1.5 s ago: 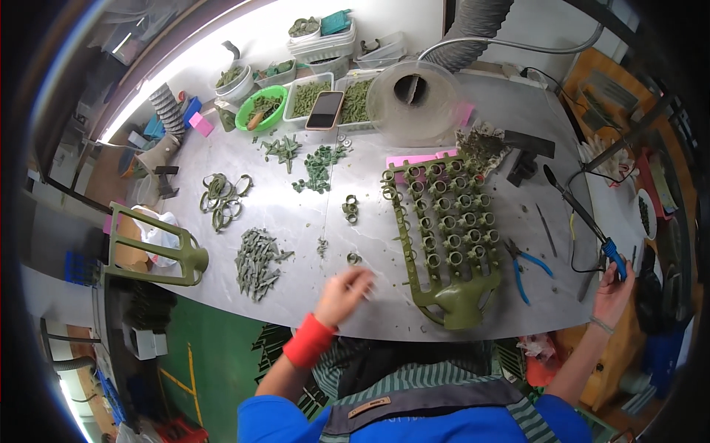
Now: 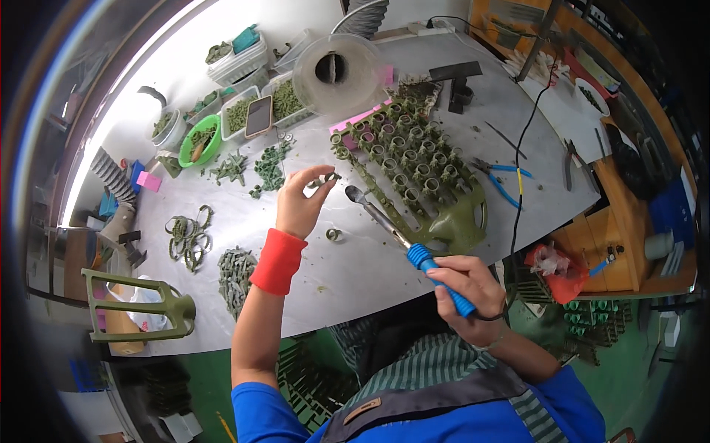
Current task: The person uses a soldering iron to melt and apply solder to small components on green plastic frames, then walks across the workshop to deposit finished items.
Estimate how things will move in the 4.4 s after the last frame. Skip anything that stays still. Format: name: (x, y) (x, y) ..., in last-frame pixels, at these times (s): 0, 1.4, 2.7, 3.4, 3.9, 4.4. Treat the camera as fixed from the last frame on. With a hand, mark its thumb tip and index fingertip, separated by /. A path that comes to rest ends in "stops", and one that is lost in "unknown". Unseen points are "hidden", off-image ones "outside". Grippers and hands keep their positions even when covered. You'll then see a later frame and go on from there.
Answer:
blue-handled soldering iron: (413, 250) (412, 249) (424, 254) (412, 238) (403, 225) (419, 249)
small green ring: (333, 235) (333, 235) (350, 165) stops
small green ring: (328, 178) (349, 165) hidden (336, 216) stops
left hand: (332, 186)/(331, 171) (343, 171)/(349, 157) (347, 178)/(348, 167) (342, 172)/(342, 171) (346, 172)/(347, 170) (318, 166)/(314, 161)
right hand: (439, 291)/(434, 272) (430, 295)/(430, 274) (442, 302)/(442, 282) (426, 283)/(428, 262) (418, 270)/(417, 250) (439, 296)/(437, 277)

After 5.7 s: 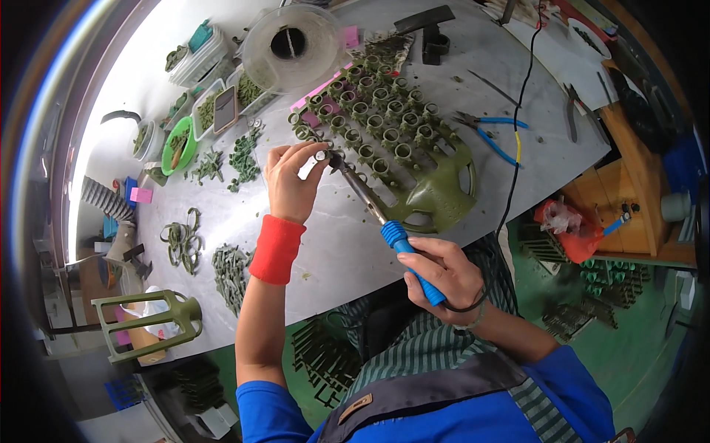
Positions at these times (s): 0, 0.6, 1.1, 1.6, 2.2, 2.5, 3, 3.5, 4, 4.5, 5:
blue-handled soldering iron: (387, 226) (401, 244) (400, 262) (411, 254) (401, 238) (410, 249) (416, 275) (409, 279) (424, 270) (420, 255) (433, 258)
small green ring: hidden hidden (289, 181) (319, 177) (330, 170) (335, 167) stops
small green ring: (282, 168) (282, 168) (282, 168) (282, 168) (282, 168) (282, 168) (282, 168) (263, 189) (306, 195) (345, 179) (349, 178)
left hand: (326, 163)/(326, 147) (320, 165)/(322, 145) (294, 187)/(291, 174) (324, 186)/(325, 172) unknown
right hand: (413, 272)/(404, 255) (430, 294)/(423, 278) (429, 313)/(422, 296) (437, 306)/(433, 289) (427, 287)/(421, 269) (432, 301)/(431, 281) (443, 323)/(438, 307) (440, 327)/(432, 313) (454, 319)/(449, 304) (447, 303)/(444, 286) (455, 304)/(456, 288)

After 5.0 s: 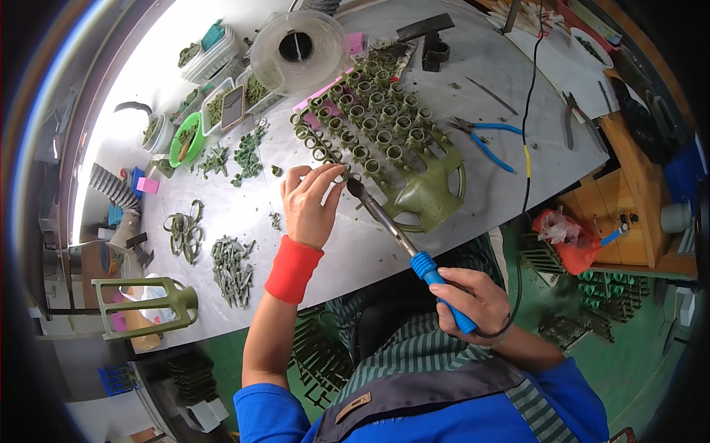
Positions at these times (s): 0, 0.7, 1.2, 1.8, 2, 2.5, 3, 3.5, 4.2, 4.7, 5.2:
blue-handled soldering iron: (416, 255) (433, 277) (422, 266) (411, 247) (424, 260) (436, 278) (448, 276) (440, 271) (412, 247) (436, 260) (453, 270)
left hand: (342, 184)/(342, 169) (335, 187)/(341, 165) (334, 188)/(331, 172) (342, 188)/(341, 173) (341, 187)/(340, 171) (268, 174)/(264, 167) (325, 186)/(323, 178) (339, 190)/(337, 185) (340, 188)/(338, 185) (338, 185)/(338, 182) (266, 222)/(265, 220)
right hand: (438, 302)/(436, 285) (459, 326)/(456, 308) (447, 313)/(444, 296) (434, 293)/(433, 275) (448, 307)/(446, 290) (466, 324)/(462, 307) (484, 324)/(477, 305) (471, 315)/(465, 301) (440, 292)/(436, 275) (464, 307)/(460, 289) (491, 311)/(483, 296)

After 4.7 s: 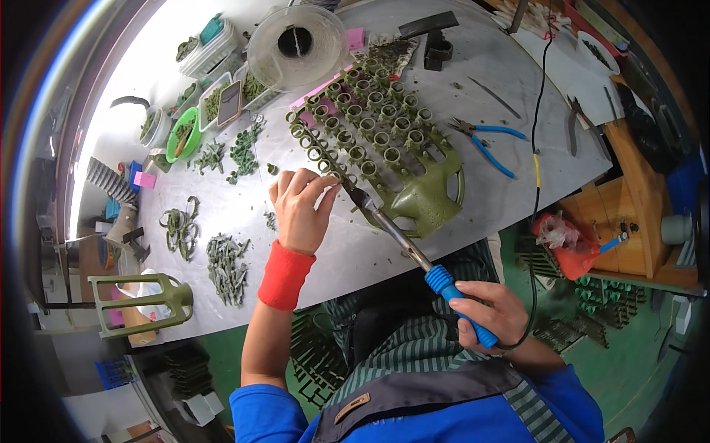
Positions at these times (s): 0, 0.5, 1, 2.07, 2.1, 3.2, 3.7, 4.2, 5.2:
blue-handled soldering iron: (430, 269) (424, 293) (415, 295) (419, 295) (422, 294) (442, 278) (431, 296) (441, 290) (538, 161)
left hand: (333, 188)/(332, 185) (260, 223)/(259, 220) (260, 216)/(261, 212) (290, 217)/(289, 213) (296, 216)/(296, 210) (347, 195)/(346, 181) (257, 228)/(252, 233) (349, 205)/(349, 197) (294, 254)/(295, 252)
right hand: (457, 317)/(454, 301) (484, 322)/(476, 308) (473, 325)/(466, 311) (485, 321)/(478, 304) (485, 320)/(478, 303) (492, 309)/(484, 296) (489, 322)/(483, 305) (483, 315)/(477, 304) (582, 200)/(566, 184)

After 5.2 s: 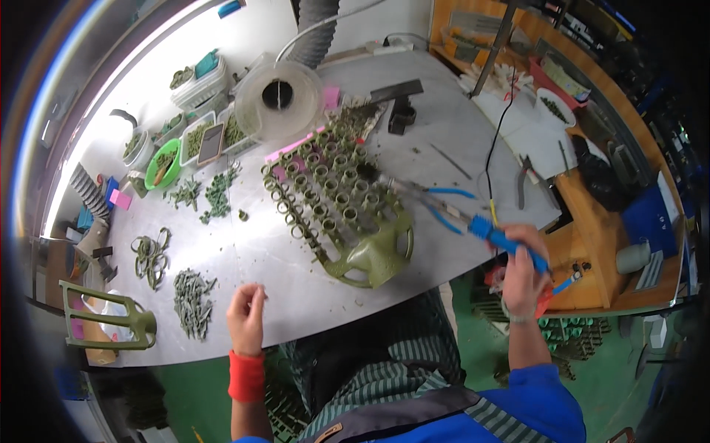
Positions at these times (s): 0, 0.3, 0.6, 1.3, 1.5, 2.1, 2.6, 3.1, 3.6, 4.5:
blue-handled soldering iron: (468, 220) (450, 87) (426, 90) stops
green frame covered with rings: (339, 204) (339, 204) (339, 204) (343, 203) (341, 205) (343, 202) (369, 187) (316, 205) (273, 205) (336, 219)
left hand: (261, 293)/(262, 291) (297, 314)/(299, 309) (295, 325)/(297, 320) (368, 280)/(370, 268) (368, 278)/(372, 265) (383, 285)/(381, 267) (355, 308)/(353, 286) (337, 300)/(348, 288) (282, 307)/(288, 294) (317, 300)/(325, 286)
right hand: (520, 250)/(506, 237) (493, 90)/(481, 88) (460, 80)/(451, 84) (427, 247)/(426, 240) (410, 251)/(408, 249) (402, 276)/(412, 237) (441, 279)/(376, 285) (405, 293)/(360, 305) (423, 199)/(416, 195) (378, 76)/(380, 70)

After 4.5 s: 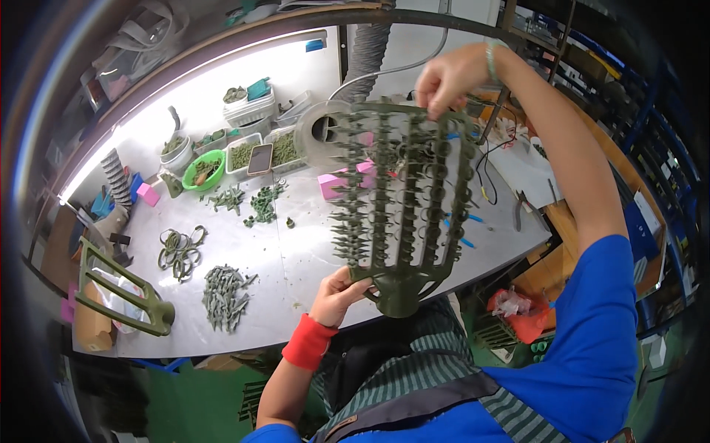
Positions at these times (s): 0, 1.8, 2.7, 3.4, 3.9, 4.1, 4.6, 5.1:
green frame covered with rings: (402, 205) (511, 394) hidden hidden hidden hidden hidden hidden
small green plastic piece: (291, 223) (291, 223) (281, 248) (262, 261) (248, 271) (224, 260) hidden hidden
left hand: (367, 283)/(372, 273) (308, 258)/(309, 256) (284, 249)/(281, 240) (300, 318)/(292, 304) (269, 388)/(267, 379) outside/(274, 438) outside outside
right hand: (435, 119)/(432, 116) (516, 401)/(516, 404) (483, 320)/(478, 323) (305, 320)/(290, 308) (252, 275)/(245, 267) (225, 271)/(222, 260) (271, 369)/(263, 371) (271, 351)/(265, 351)

